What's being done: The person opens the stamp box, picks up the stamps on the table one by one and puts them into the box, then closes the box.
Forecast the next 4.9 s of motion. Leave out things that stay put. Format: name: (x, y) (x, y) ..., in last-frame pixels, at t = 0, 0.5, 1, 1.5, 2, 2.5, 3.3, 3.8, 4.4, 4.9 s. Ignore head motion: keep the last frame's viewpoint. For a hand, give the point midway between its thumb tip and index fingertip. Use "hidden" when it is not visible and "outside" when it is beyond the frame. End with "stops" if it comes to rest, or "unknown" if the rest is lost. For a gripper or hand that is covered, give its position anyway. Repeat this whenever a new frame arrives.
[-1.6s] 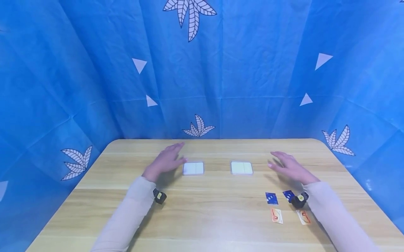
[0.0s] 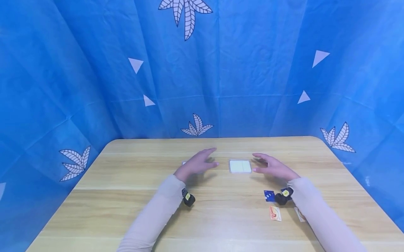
left hand: (215, 156) (221, 157) (227, 161) (228, 163) (229, 165) stops
right hand: (252, 163) (248, 164) (247, 166) stops

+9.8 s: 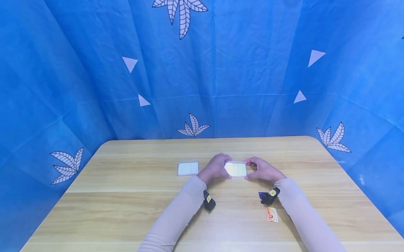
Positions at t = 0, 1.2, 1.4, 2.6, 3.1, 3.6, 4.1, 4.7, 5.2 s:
clear plastic box lid: (235, 168) (235, 169) (234, 168) (232, 157) (232, 154) stops
left hand: (229, 170) (229, 170) (227, 169) (223, 154) (223, 151) (224, 150) (223, 150) (222, 150) (221, 147)

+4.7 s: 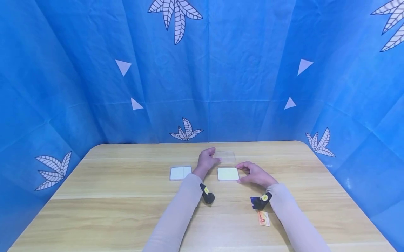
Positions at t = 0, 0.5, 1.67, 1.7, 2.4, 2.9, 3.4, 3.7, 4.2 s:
left hand: (215, 154) (214, 151) (198, 152) (198, 152) (184, 154) (179, 157) (176, 159) (174, 160) (173, 163)
right hand: (235, 175) (235, 175) (235, 168) (234, 168) (217, 167) (209, 170) (203, 170) (199, 171) (194, 173)

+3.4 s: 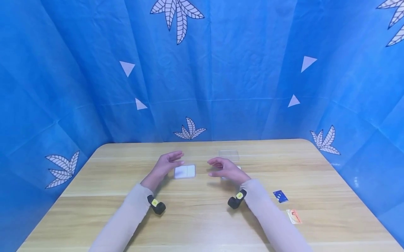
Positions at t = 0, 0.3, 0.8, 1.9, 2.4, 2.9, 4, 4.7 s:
left hand: (179, 157) (178, 159) (176, 161) (177, 166) (177, 168) stops
right hand: (206, 169) (203, 169) (197, 171) (193, 171) (192, 171) (192, 171) stops

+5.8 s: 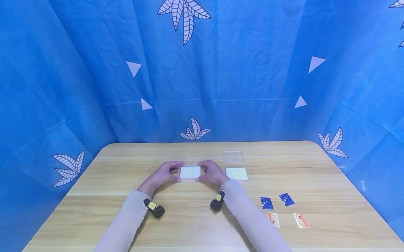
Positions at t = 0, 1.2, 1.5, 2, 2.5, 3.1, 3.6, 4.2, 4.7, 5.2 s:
clear plastic box lid: (191, 172) (191, 172) (191, 172) (191, 171) (193, 168) (196, 161) (195, 158) stops
right hand: (194, 173) (194, 174) (194, 174) (195, 172) (199, 168) (201, 159) (199, 154) stops

